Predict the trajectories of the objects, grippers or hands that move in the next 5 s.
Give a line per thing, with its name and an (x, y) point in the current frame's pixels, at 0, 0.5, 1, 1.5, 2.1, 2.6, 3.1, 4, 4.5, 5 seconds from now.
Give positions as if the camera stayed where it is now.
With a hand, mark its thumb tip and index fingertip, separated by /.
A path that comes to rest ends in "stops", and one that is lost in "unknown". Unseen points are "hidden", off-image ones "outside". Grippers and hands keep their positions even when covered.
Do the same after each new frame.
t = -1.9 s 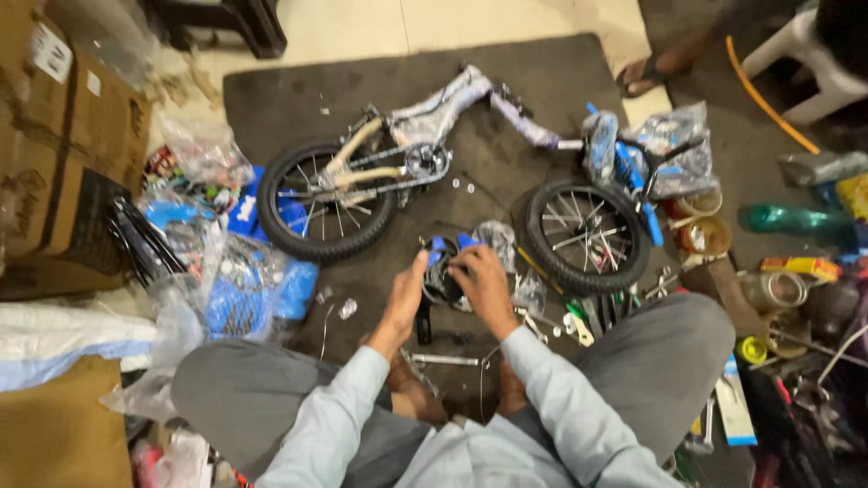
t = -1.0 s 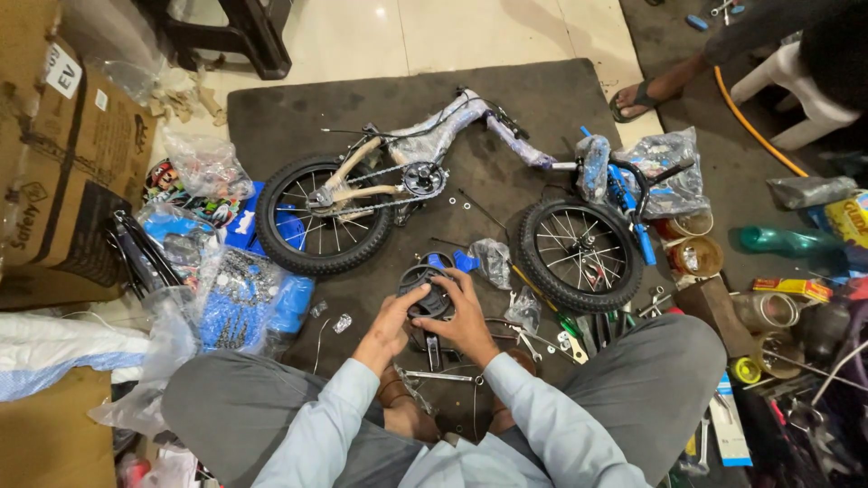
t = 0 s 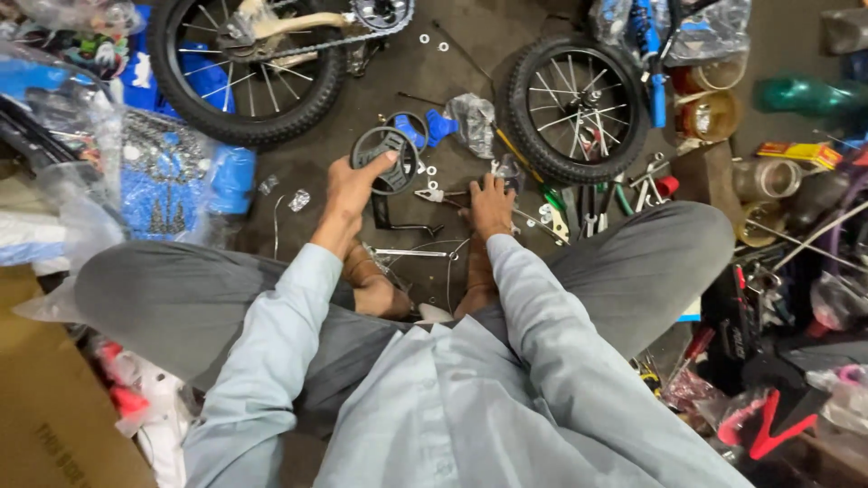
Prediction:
black training wheel with bracket: (385, 160) (381, 154) (383, 152) (386, 152) (390, 152) (389, 154) (386, 151) (387, 158) (387, 156) (378, 141)
pliers with dark red handles: (442, 197) (469, 158) (354, 220) (373, 219) (379, 211) (384, 202) (412, 196) (404, 196) (411, 197) (447, 180)
left hand: (391, 157)/(387, 153) (387, 150)/(386, 146) (386, 148)/(388, 146) (388, 150)/(390, 147) (391, 152)/(391, 152) (387, 151)/(388, 153) (376, 143)/(387, 152) (389, 146)/(379, 155) (390, 144)/(377, 153) (343, 124)/(372, 133)
right hand: (460, 213)/(475, 184) (480, 162)/(486, 139) (438, 210)/(435, 159) (441, 211)/(440, 163) (443, 215)/(439, 164) (439, 215)/(437, 165) (447, 210)/(458, 208) (442, 216)/(447, 208) (439, 205)/(455, 206) (457, 208)/(461, 216)

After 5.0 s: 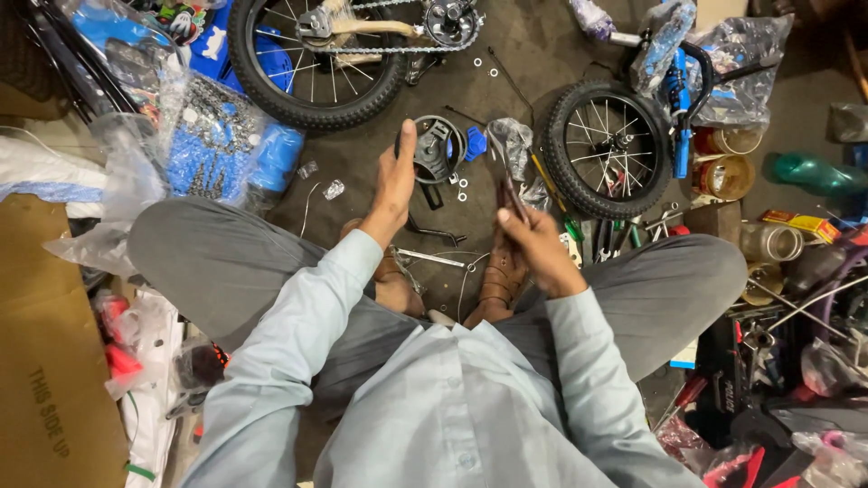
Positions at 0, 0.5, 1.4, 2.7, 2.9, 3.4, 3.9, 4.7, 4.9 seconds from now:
pliers with dark red handles: (509, 187) (538, 177) (473, 209) (495, 212) stops
long screwdriver with green handle and yellow shaft: (552, 191) (552, 191) (552, 191) (530, 141) (525, 130) (558, 233) (582, 211) (578, 185) (549, 163)
left hand: (407, 127)/(425, 142) (399, 127)/(426, 136) (423, 144)/(424, 139) (443, 131)/(444, 124) (442, 134)/(443, 128) (438, 139)/(436, 129) (441, 141)/(439, 134) (445, 155)/(448, 143) (434, 147)/(434, 136)
right hand: (498, 220)/(498, 230) (508, 218)/(520, 177) (463, 229)/(487, 208) (529, 153)/(534, 150) (518, 153)/(521, 123) (494, 187)/(482, 154) (504, 174)/(489, 150) (505, 173)/(494, 159) (515, 152)/(504, 145)

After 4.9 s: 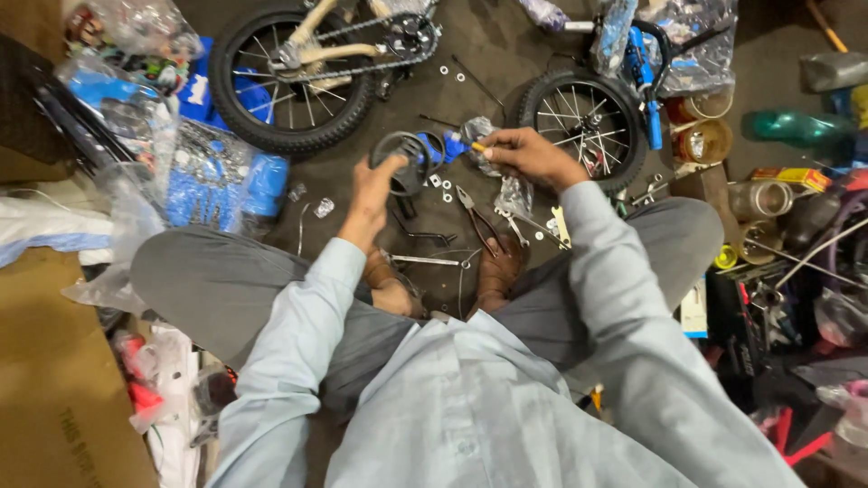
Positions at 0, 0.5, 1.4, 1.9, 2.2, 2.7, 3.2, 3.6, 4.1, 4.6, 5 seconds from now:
black training wheel with bracket: (400, 163) (400, 156) (428, 166) (441, 170) (447, 199) (437, 185) (429, 187) (403, 165) (403, 158) (437, 180) (439, 187)
pliers with dark red handles: (476, 217) (476, 206) (458, 200) (481, 162) (471, 155) (473, 154) (471, 161) (469, 195) (471, 174) (488, 139) (491, 135)
long screwdriver with green handle and yellow shaft: (522, 160) (517, 172) (503, 209) stops
left hand: (406, 161)/(405, 151) (386, 149)/(395, 147) (396, 147)/(412, 147) (402, 153)/(417, 155) (411, 153)/(442, 170) (439, 187)/(430, 168) (440, 195)/(424, 170) (408, 175)/(397, 153) (414, 175)/(392, 148) (435, 197)/(431, 169) (443, 217)/(441, 191)
right hand: (486, 154)/(476, 150) (459, 230)/(474, 208) (442, 184)/(445, 183) (471, 165)/(466, 159) (468, 179)/(455, 165) (464, 170)/(454, 155) (454, 170)/(450, 162) (468, 214)/(467, 204) (487, 207)/(486, 183) (465, 177)/(478, 170) (468, 179)/(479, 173)

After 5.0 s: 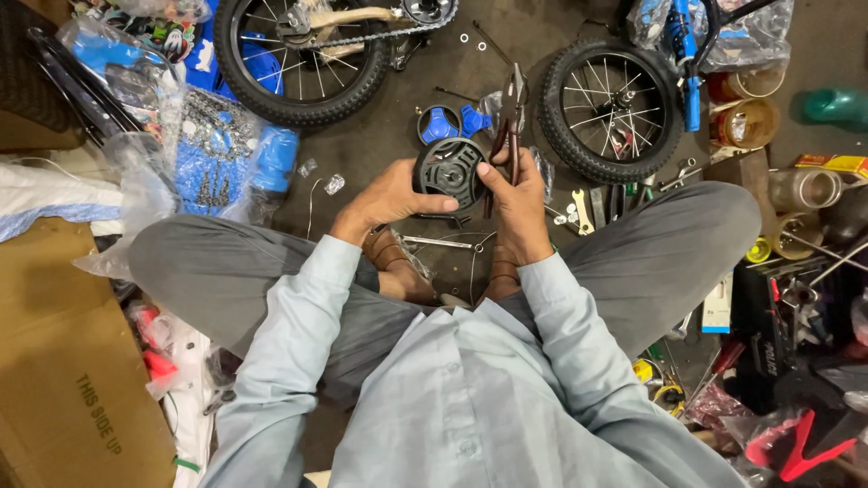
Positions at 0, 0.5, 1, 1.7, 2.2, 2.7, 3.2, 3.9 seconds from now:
black training wheel with bracket: (452, 175) (440, 166) (440, 173) (441, 172) (437, 153) (450, 160) (435, 154) (444, 154)
pliers with dark red handles: (511, 122) (491, 184) (481, 184) (481, 187) (497, 153) (502, 167) (532, 140) (405, 194)
left hand: (454, 209)/(453, 178) (449, 198)/(441, 167) (451, 212)/(439, 169) (457, 220)/(423, 172) (441, 179)/(435, 160) (430, 167)/(450, 166) (419, 196)/(445, 151) (448, 198)/(445, 141)
right hand: (484, 168)/(496, 161) (522, 220)/(513, 191) (521, 213)/(508, 184) (518, 208)/(512, 193) (517, 193)/(529, 181) (525, 202)/(526, 177) (515, 206)/(518, 196) (447, 232)/(446, 216)

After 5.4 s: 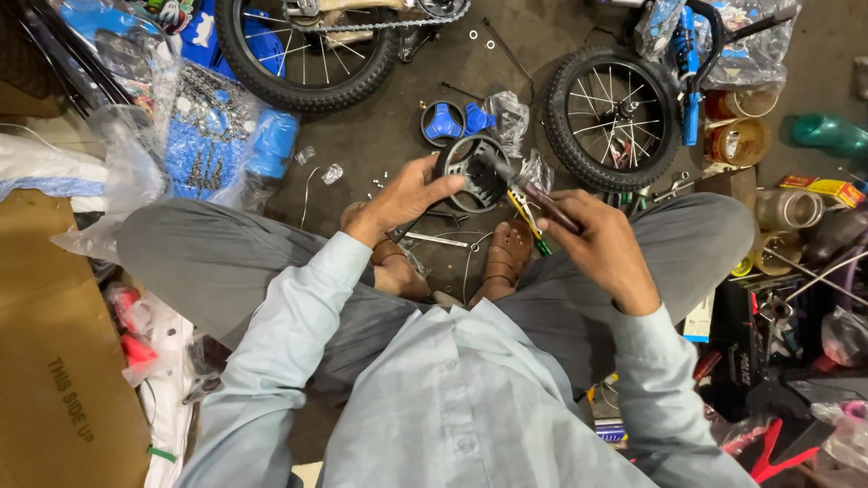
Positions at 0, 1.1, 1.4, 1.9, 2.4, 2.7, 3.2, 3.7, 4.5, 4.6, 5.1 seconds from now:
black training wheel with bracket: (473, 174) (473, 184) (469, 180) (463, 172) (461, 165) (462, 166) (463, 172) (460, 169) (457, 161) (454, 161) (450, 155)
pliers with dark red handles: (526, 188) (506, 191) (496, 191) (491, 183) (498, 178) (499, 175) (494, 183) (493, 181) (510, 166) (552, 162) (587, 172)
left hand: (461, 184)/(467, 167) (464, 197)/(470, 174) (464, 205)/(469, 169) (466, 204)/(460, 157) (467, 200)/(452, 149) (458, 180)/(452, 147) (459, 198)/(461, 164) (465, 206)/(459, 163) (455, 192)/(453, 155) (449, 189)/(453, 156) (433, 168)/(448, 153)
right hand: (544, 221)/(549, 204) (552, 214)/(555, 197) (538, 215)/(550, 206) (528, 203)/(539, 197) (540, 198)/(547, 186) (543, 196)/(547, 168) (539, 205)/(543, 181) (532, 202)/(539, 190) (541, 196)/(556, 182) (554, 190)/(570, 189) (556, 204)/(563, 181)

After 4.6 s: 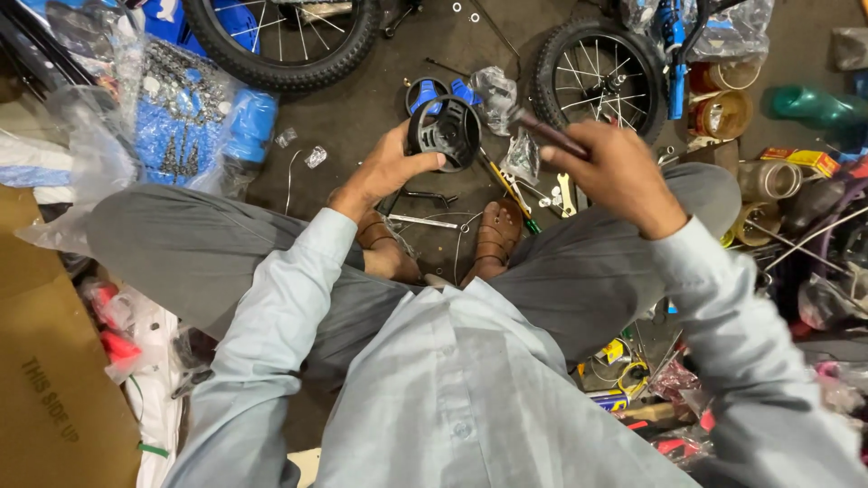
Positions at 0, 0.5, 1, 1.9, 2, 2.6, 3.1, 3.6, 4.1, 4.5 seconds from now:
black training wheel with bracket: (445, 133) (440, 127) (449, 172) (457, 164) (457, 166) (446, 157) stops
pliers with dark red handles: (545, 130) (580, 140) (505, 155) (487, 132) (483, 132) (492, 140) (491, 132) (526, 131) (499, 161) (491, 158)
left hand: (441, 162)/(443, 128) (423, 140)/(438, 125) (441, 174)/(450, 143) (458, 187)/(444, 135) (460, 192)/(444, 137) (451, 175)/(430, 128) (454, 185)/(437, 135) (445, 193)/(445, 157) (449, 187)/(438, 150) (453, 193)/(441, 149)
right hand: (548, 158)/(563, 157) (549, 172)/(555, 150) (482, 175)/(489, 162) (469, 171)/(484, 143) (469, 172)/(486, 142) (462, 164)/(474, 146) (474, 156)/(477, 137) (504, 178)/(530, 169) (536, 181)/(530, 169) (525, 179)/(527, 170)

